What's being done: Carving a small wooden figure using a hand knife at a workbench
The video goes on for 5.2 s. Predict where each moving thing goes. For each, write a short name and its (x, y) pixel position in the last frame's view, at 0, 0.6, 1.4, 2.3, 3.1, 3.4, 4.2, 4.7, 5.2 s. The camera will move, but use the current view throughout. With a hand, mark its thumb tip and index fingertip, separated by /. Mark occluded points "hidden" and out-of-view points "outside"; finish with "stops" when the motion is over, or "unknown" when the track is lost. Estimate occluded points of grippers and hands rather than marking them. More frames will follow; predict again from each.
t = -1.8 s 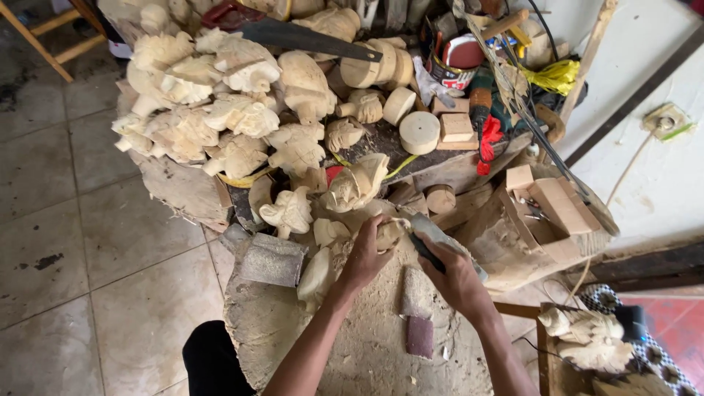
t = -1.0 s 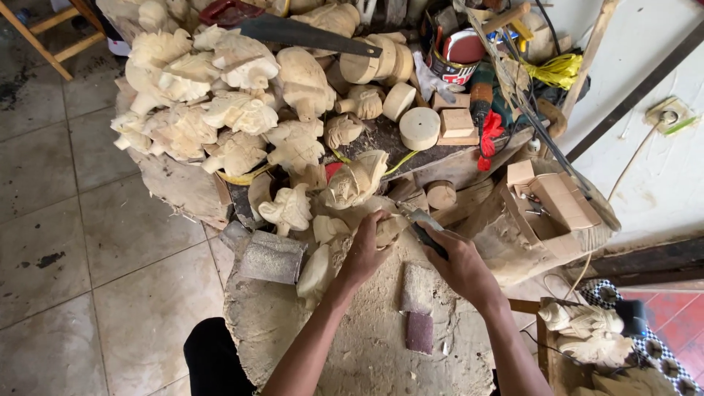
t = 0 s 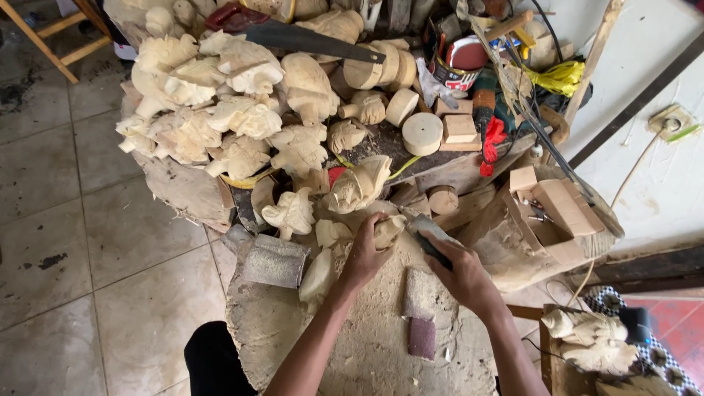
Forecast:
small carved wooden figure: (387, 231) (386, 229) (388, 230) (393, 234) (402, 234) (406, 228) stops
left hand: (394, 248)/(385, 214) (397, 247)/(387, 215) (395, 246)/(386, 213) (403, 253)/(400, 228) (408, 244)/(407, 225) (413, 235)/(411, 218) (400, 243)/(401, 211) stops
right hand: (426, 261)/(422, 238) (419, 257)/(413, 232) (421, 254)/(419, 227) (436, 261)/(431, 238) (430, 270)/(428, 241) (434, 263)/(436, 235) (423, 269)/(419, 246) (423, 260)/(426, 243) (421, 267)/(421, 249)

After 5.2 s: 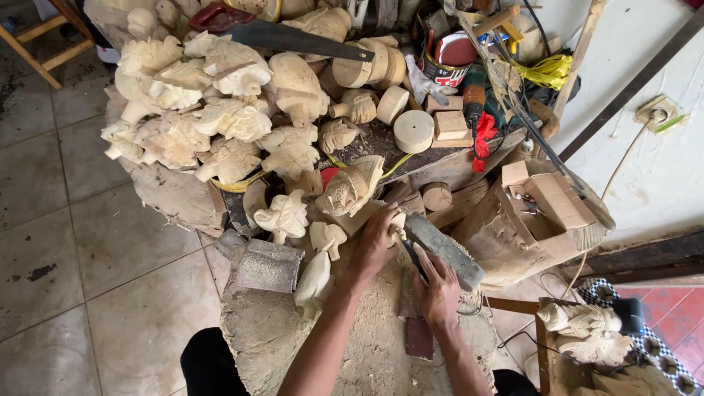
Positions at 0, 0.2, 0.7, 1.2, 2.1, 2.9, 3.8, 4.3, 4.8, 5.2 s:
left hand: (391, 244)/(396, 215) (397, 227)/(396, 209) (399, 228)/(397, 211) (398, 228)/(398, 209) (394, 228)/(395, 207) (394, 240)/(396, 214) (394, 241)/(394, 214) (393, 243)/(395, 213) (392, 242)/(392, 211) (401, 241)/(394, 206)

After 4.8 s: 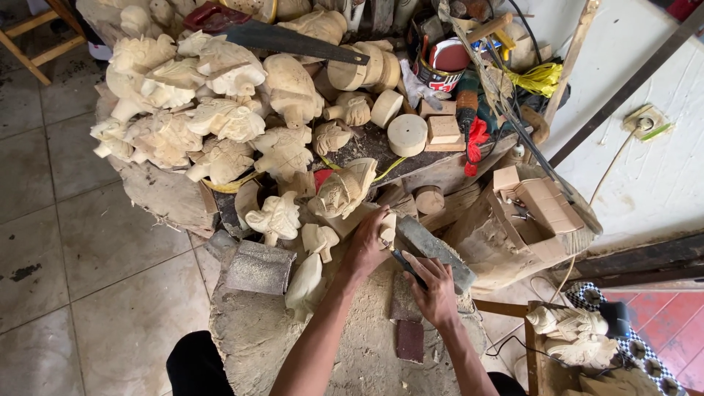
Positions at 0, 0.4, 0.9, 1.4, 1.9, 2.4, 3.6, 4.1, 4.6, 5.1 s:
black-handled carving knife: (404, 263) (408, 259) (408, 259) (404, 260) (405, 260) (405, 257) (406, 252) (409, 256) (419, 254) (411, 253)
right hand: (407, 274)/(406, 255) (412, 270)/(411, 251) (411, 271)/(409, 251) (409, 272)/(407, 252) (408, 270)/(407, 251) (409, 269)/(408, 250) (410, 265)/(408, 245) (411, 268)/(409, 246) (421, 264)/(419, 244) (417, 266)/(414, 246)

